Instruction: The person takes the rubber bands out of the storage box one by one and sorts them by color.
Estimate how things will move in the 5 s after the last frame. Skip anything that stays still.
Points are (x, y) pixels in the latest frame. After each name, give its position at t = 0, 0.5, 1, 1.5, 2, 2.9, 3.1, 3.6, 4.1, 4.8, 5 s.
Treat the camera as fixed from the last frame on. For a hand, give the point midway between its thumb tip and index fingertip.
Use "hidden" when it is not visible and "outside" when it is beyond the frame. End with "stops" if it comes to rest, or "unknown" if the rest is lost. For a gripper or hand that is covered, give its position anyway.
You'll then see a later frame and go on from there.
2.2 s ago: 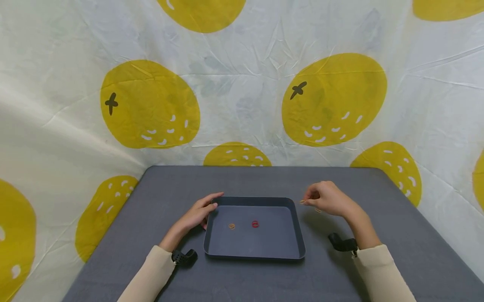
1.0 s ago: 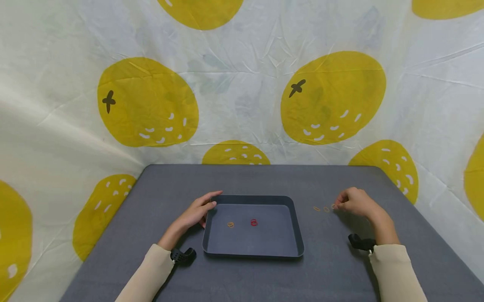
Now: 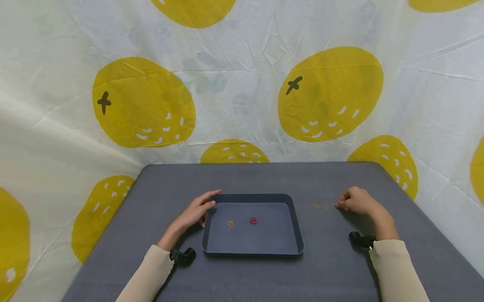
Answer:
right hand: (345, 209) (344, 208) (338, 202) (332, 197) (320, 194) (290, 194) (281, 194) (262, 197) (241, 203) (232, 219) (233, 219)

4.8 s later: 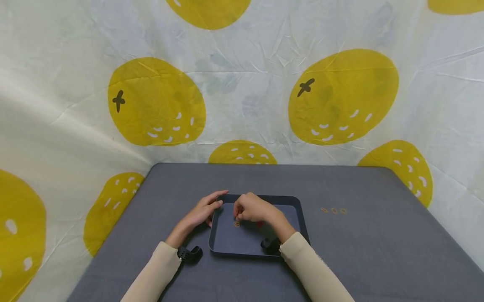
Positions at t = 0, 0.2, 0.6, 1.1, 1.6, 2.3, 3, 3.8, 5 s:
yellow rubber band: (237, 223) (237, 223) (237, 223) (236, 223) (235, 224) (236, 223) (238, 217) (249, 210) (297, 203)
right hand: (240, 220) (241, 221) (239, 224) (241, 225) (240, 224) (242, 222) (244, 217) (253, 212) (304, 205)

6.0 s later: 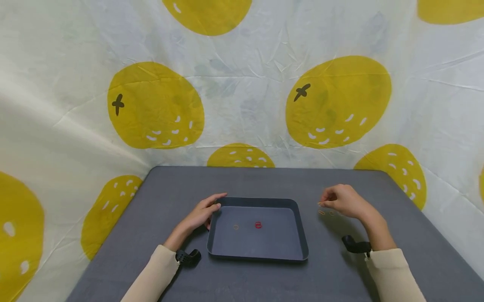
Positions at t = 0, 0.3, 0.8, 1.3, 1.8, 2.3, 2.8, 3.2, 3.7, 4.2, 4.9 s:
yellow rubber band: (321, 204) (327, 203) (339, 205) (352, 210) (351, 214) stops
right hand: (327, 207) (332, 206) (344, 206) (357, 213) (359, 218) (359, 216) (358, 216) (357, 213) (353, 207) (345, 203) (329, 200)

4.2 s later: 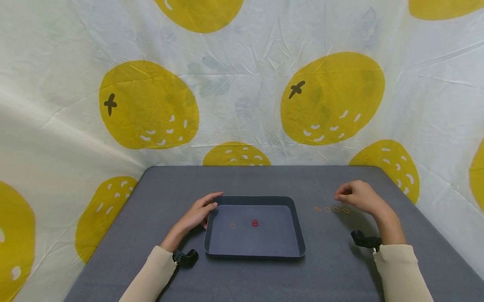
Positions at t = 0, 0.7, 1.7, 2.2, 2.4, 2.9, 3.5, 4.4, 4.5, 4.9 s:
right hand: (341, 199) (325, 197) (269, 199) (240, 210) (237, 214) (237, 220) (235, 224) stops

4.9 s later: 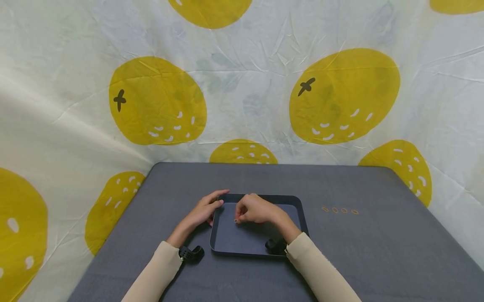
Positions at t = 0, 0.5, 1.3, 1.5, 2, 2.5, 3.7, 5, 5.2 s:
yellow rubber band: (237, 221) (240, 215) (260, 207) (269, 206) (297, 200) (321, 198) (361, 208) (365, 212) (365, 212)
right hand: (240, 223) (243, 217) (265, 211) (276, 209) (304, 204) (328, 201) (368, 209) (373, 213) (373, 212)

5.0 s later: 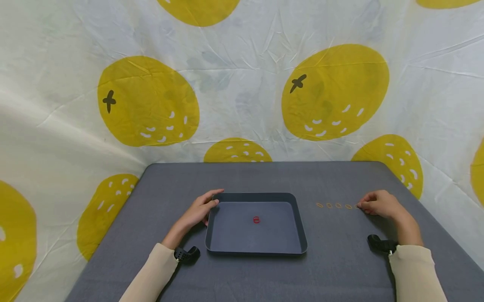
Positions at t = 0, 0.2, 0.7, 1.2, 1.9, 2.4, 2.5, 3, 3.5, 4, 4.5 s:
right hand: (366, 207) (366, 206) (363, 202) (359, 197) (349, 193) (345, 191) (344, 191) (340, 192) (338, 193) (336, 193) (329, 192)

